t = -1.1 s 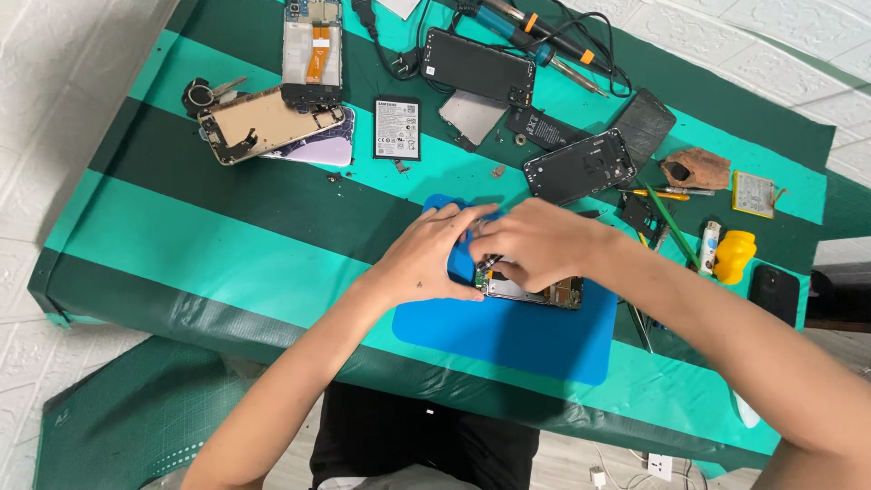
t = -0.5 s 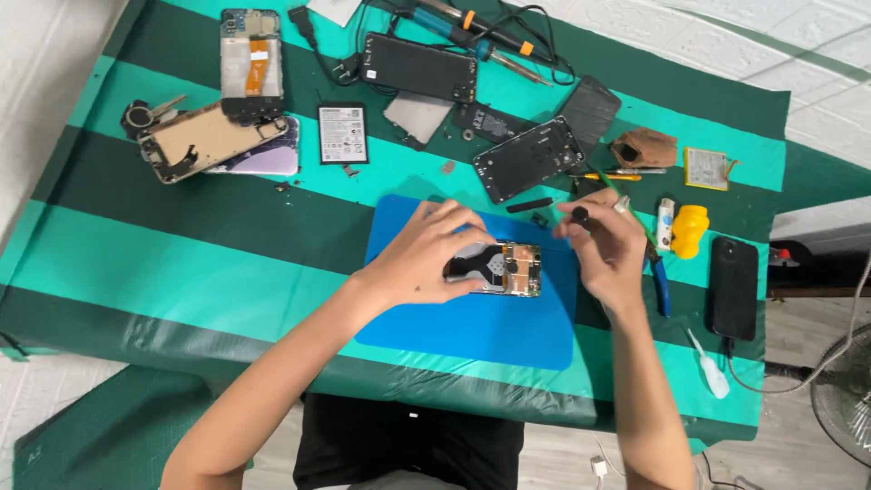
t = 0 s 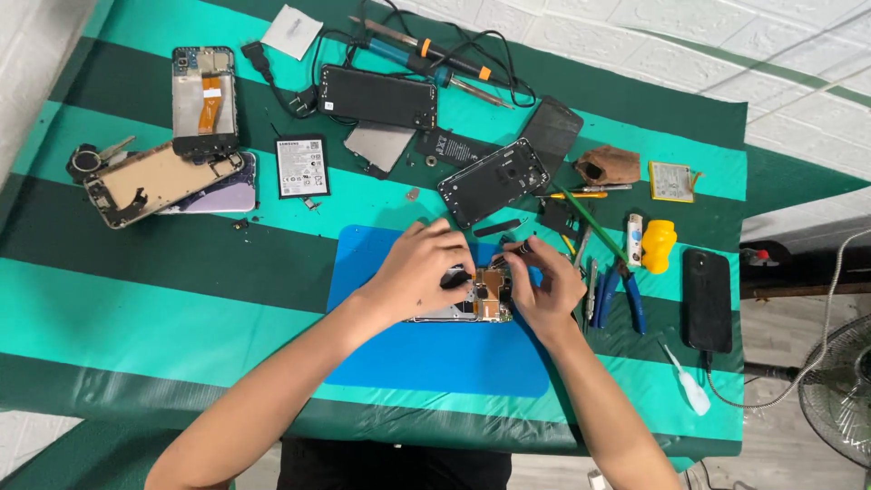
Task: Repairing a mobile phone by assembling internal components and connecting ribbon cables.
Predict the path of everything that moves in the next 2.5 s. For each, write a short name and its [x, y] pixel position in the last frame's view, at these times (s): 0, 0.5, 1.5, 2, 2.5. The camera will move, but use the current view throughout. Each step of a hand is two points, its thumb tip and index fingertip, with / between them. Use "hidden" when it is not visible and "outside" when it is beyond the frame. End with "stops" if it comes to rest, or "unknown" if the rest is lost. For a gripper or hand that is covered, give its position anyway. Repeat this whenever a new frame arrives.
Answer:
small precision screwdriver: [513, 252] [509, 258] [501, 261] stops
right hand: [510, 251]/[529, 234] [498, 259]/[525, 247] [480, 258]/[513, 250] stops

